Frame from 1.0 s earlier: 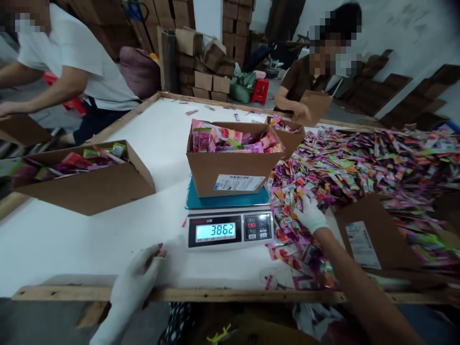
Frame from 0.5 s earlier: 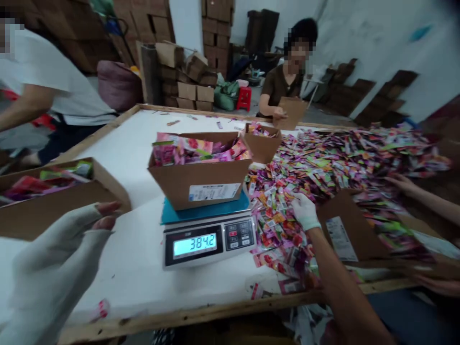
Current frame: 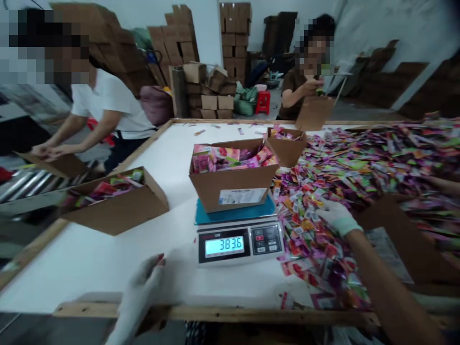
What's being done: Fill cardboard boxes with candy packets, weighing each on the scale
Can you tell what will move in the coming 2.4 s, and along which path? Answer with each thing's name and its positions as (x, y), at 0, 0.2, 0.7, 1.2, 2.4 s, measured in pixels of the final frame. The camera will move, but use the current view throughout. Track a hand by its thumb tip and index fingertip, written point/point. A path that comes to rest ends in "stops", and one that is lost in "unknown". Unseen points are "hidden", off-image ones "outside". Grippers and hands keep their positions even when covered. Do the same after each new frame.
left hand: (154, 266)/(154, 260) (158, 269)/(159, 262) (161, 271)/(162, 263) (141, 210)/(136, 196) (164, 176)/(161, 158)
right hand: (310, 208)/(308, 206) (307, 171)/(302, 164) (287, 181)/(285, 172) (290, 212)/(291, 209) (282, 211)/(282, 208)

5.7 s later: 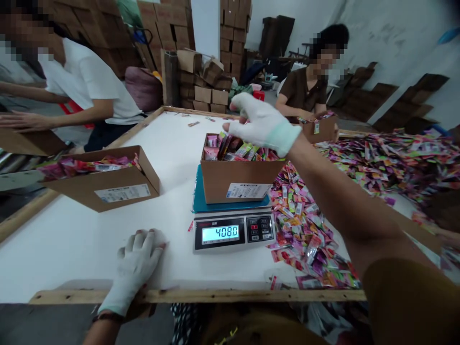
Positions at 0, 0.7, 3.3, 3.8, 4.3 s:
labeled cardboard box of candy: (241, 172) (241, 172) (97, 184) (102, 181) (102, 181)
green and pink candy packet: (246, 150) (251, 136) hidden hidden hidden
left hand: (159, 244)/(151, 233) (150, 222)/(148, 215) (98, 183)/(94, 170) (153, 257)/(151, 250) (153, 258)/(151, 251)
right hand: (224, 130)/(230, 114) (275, 110)/(267, 104) (251, 173)/(253, 168) (285, 213)/(288, 200) (304, 165)/(306, 168)

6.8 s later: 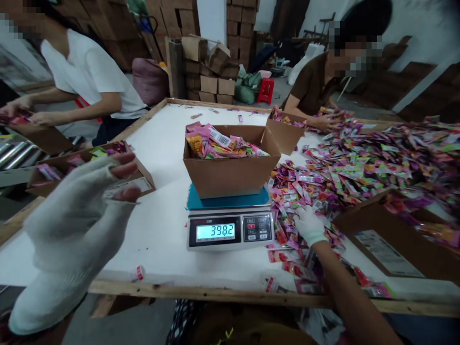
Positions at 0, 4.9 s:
left hand: (137, 189)/(131, 168) (158, 156)/(154, 136)
right hand: (296, 215)/(296, 217) (304, 188)/(298, 189)

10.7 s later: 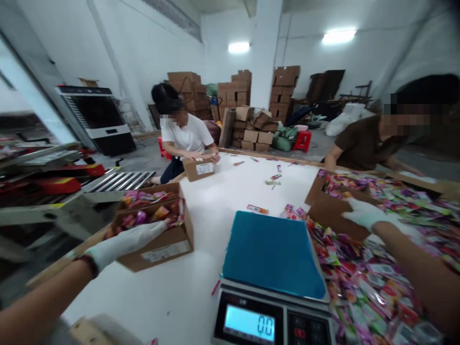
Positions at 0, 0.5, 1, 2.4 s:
labeled cardboard box of candy: hidden hidden (149, 240) (151, 250)
cardboard box of candy: (339, 206) (352, 204) (277, 234) (285, 236)
right hand: (340, 190)/(344, 192) (367, 214)/(364, 208) (288, 246)/(280, 226) (418, 229)/(392, 223)

